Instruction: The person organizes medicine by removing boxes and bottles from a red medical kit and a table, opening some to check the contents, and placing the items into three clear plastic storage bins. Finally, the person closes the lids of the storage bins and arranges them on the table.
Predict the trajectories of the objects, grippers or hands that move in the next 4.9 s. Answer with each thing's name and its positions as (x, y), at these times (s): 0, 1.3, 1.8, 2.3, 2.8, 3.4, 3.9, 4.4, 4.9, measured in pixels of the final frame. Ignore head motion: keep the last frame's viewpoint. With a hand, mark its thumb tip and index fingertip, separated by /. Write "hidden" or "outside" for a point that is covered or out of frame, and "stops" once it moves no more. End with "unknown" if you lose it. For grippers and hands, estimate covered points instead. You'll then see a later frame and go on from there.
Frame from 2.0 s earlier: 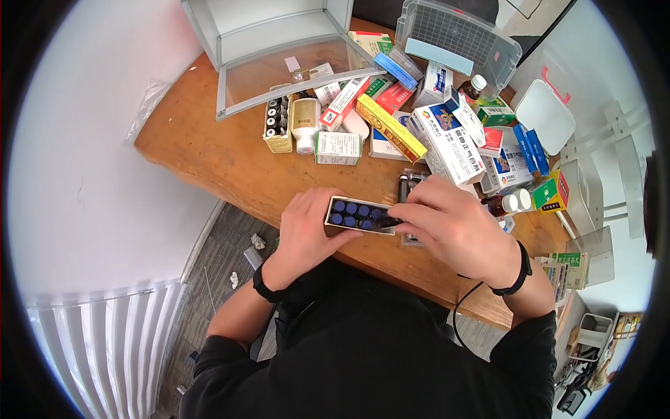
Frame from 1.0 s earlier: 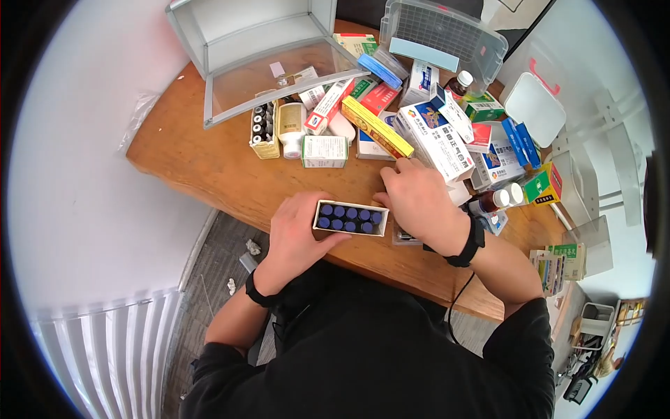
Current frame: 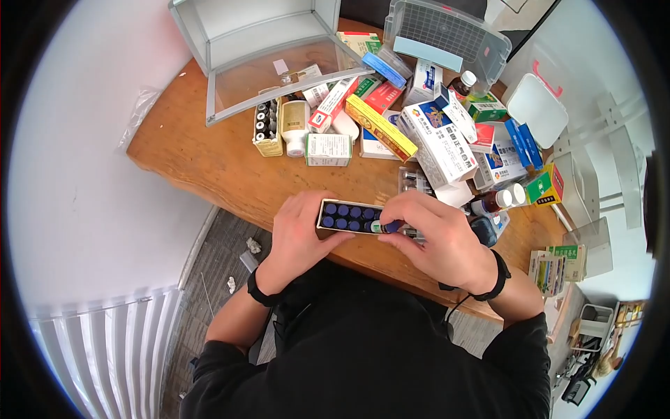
small open carton of blue-capped vials: (353, 218) (350, 217) (354, 218) (355, 218) (447, 274) (528, 282) (552, 239) (551, 225) (549, 222)
left hand: (347, 232)/(334, 199) (348, 233)/(334, 200) (348, 233)/(335, 201) (328, 232)/(324, 201) (408, 277)/(415, 243) (516, 282)/(548, 258) (542, 246)/(541, 229) (538, 232)/(541, 213) (541, 269)/(570, 267)
right hand: (387, 237)/(388, 219) (394, 238)/(381, 223) (394, 240)/(393, 224) (389, 236)/(391, 217) (451, 298)/(468, 272) (518, 297)/(533, 281) (538, 303)/(558, 302) (537, 289)/(562, 289) (537, 289)/(560, 286)

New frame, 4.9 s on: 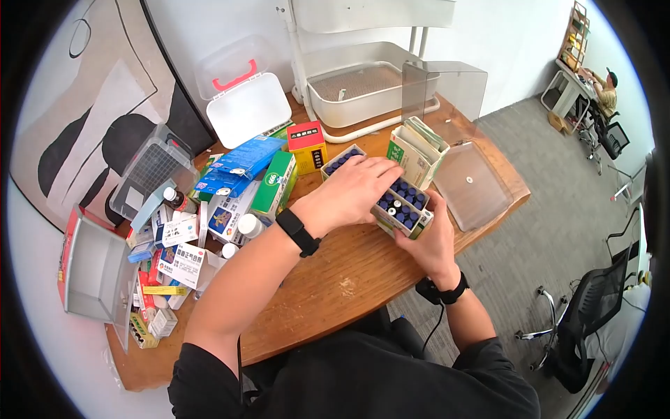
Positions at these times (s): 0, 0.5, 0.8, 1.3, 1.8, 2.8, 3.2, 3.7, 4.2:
pair of open vial cartons: (402, 205) (361, 213) (355, 194) (374, 190) (370, 184) stops
green and white medicine box with cartoon animal: (394, 231) (402, 214) (412, 227) (415, 236) (405, 229) (399, 224) stops
left hand: (372, 216)/(399, 171) (345, 237)/(349, 196) (349, 222)/(330, 188) (370, 229)/(345, 180) (347, 198)/(339, 173) (241, 358)/(228, 355) (229, 354)/(217, 358) (209, 330)/(202, 322) (185, 278)/(190, 239)
right hand: (396, 230)/(425, 191) (397, 251)/(418, 205) (421, 261)/(429, 233) (420, 274)/(429, 247) (417, 267)/(425, 242) (325, 307)/(337, 310) (325, 297)/(337, 308) (318, 303)/(331, 311) (317, 311)/(333, 313)

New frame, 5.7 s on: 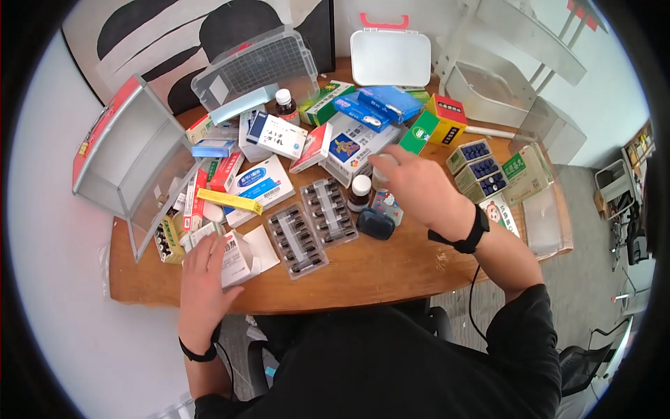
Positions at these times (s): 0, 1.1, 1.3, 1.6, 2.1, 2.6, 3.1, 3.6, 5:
white pill bottle: (381, 171) (435, 171) stops
brown bottle with white cap: (359, 193) (359, 195) (414, 190) (430, 194) stops
small dark blue case: (376, 223) (376, 223) (376, 223) (376, 223) (371, 222) (394, 185) stops
clear plastic vial tray: (296, 240) (296, 240) (296, 240) (296, 240) (296, 238) (297, 237) (322, 271) (343, 265) (313, 243)
left hand: (239, 293)/(224, 241) (279, 292)/(275, 264) (284, 298)/(278, 273) (301, 293)/(301, 269) (298, 285)/(293, 255) (328, 294)/(306, 241) (333, 315)/(330, 279) (341, 313)/(343, 281) (293, 260)/(296, 242)
right hand: (387, 182)/(376, 158) (359, 205)/(355, 178) (408, 200)/(411, 179) (426, 203)/(432, 177) (373, 234)/(372, 212) (385, 236)/(376, 208) (352, 290)/(343, 264) (373, 277)/(366, 241) (356, 263)/(354, 218)

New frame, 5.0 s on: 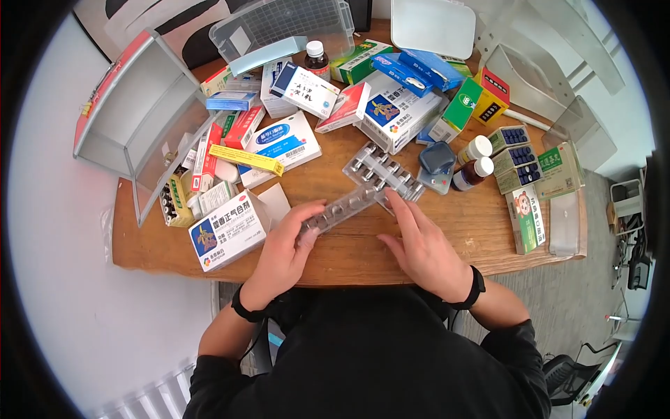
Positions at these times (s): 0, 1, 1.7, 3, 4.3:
clear plastic vial tray: (338, 213) (323, 193) (332, 219) (344, 226) (348, 232)
bunch of brown vials: hidden (359, 218) (409, 254) (413, 251) (392, 260)
brown vial with blue label: hidden (309, 229) (293, 228) (322, 233) (320, 233)
left hand: (315, 231)/(320, 210) (300, 196)/(290, 178) (306, 216)/(287, 186) (336, 251)/(312, 199) (327, 242)/(324, 203)
right hand: (384, 239)/(389, 189) (366, 212)/(375, 190) (395, 231)/(405, 243) (403, 243)/(407, 236) (375, 247)/(373, 237)

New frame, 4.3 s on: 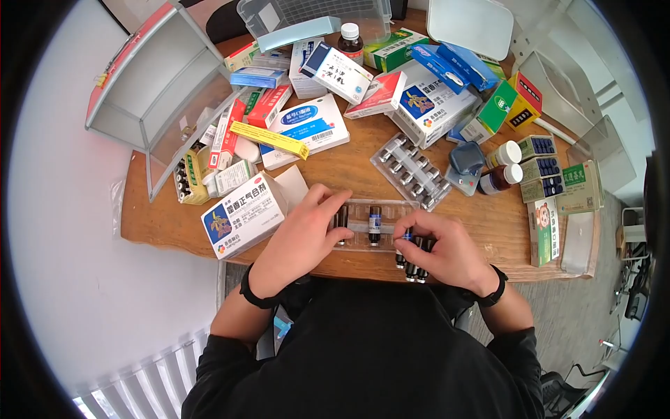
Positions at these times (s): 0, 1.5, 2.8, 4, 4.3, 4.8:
bunch of brown vials: (415, 259) (415, 223) (417, 225) (426, 226) stops
brown vial with blue label: (341, 223) (352, 225) hidden (355, 218) stops
left hand: (348, 233)/(348, 192) (364, 230)/(362, 208) (364, 241)/(364, 213) (397, 245)/(398, 213) (396, 244)/(396, 211) (406, 247)/(403, 219)
right hand: (399, 244)/(398, 234) (389, 208)/(399, 202) (396, 196)/(408, 201) stops

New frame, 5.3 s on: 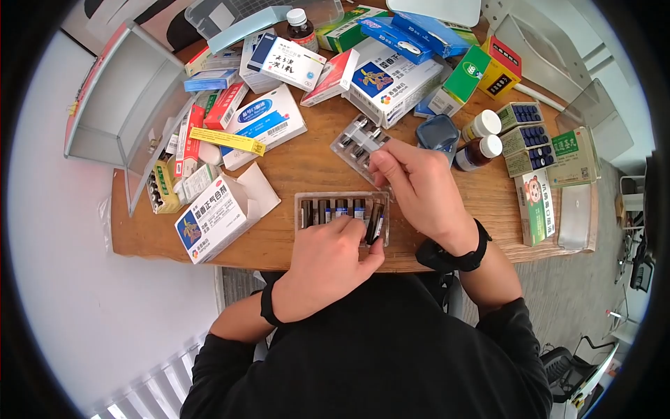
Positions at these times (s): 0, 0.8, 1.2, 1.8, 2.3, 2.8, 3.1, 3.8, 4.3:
clear plastic vial tray: (341, 218) (341, 217) (342, 219) (347, 217) (333, 211) (329, 206) (332, 205) (321, 209) (322, 208)
bunch of brown vials: (374, 223) (373, 209) (365, 210) (340, 192) stops
left hand: (374, 240)/(357, 241) (386, 258)/(384, 222) (383, 252)/(384, 218) (319, 269)/(328, 257) (282, 233)/(288, 219) (359, 267)/(361, 214) (365, 263)/(369, 209) (340, 241)/(354, 215) (339, 242)/(355, 214)
right hand: (369, 161)/(381, 169) (366, 174)/(373, 173) (364, 174)/(372, 175) (356, 187)/(356, 175) (361, 194)/(362, 183) (375, 180)/(374, 172) (378, 187)/(382, 187) (364, 203)/(374, 210) (366, 204)/(373, 213)

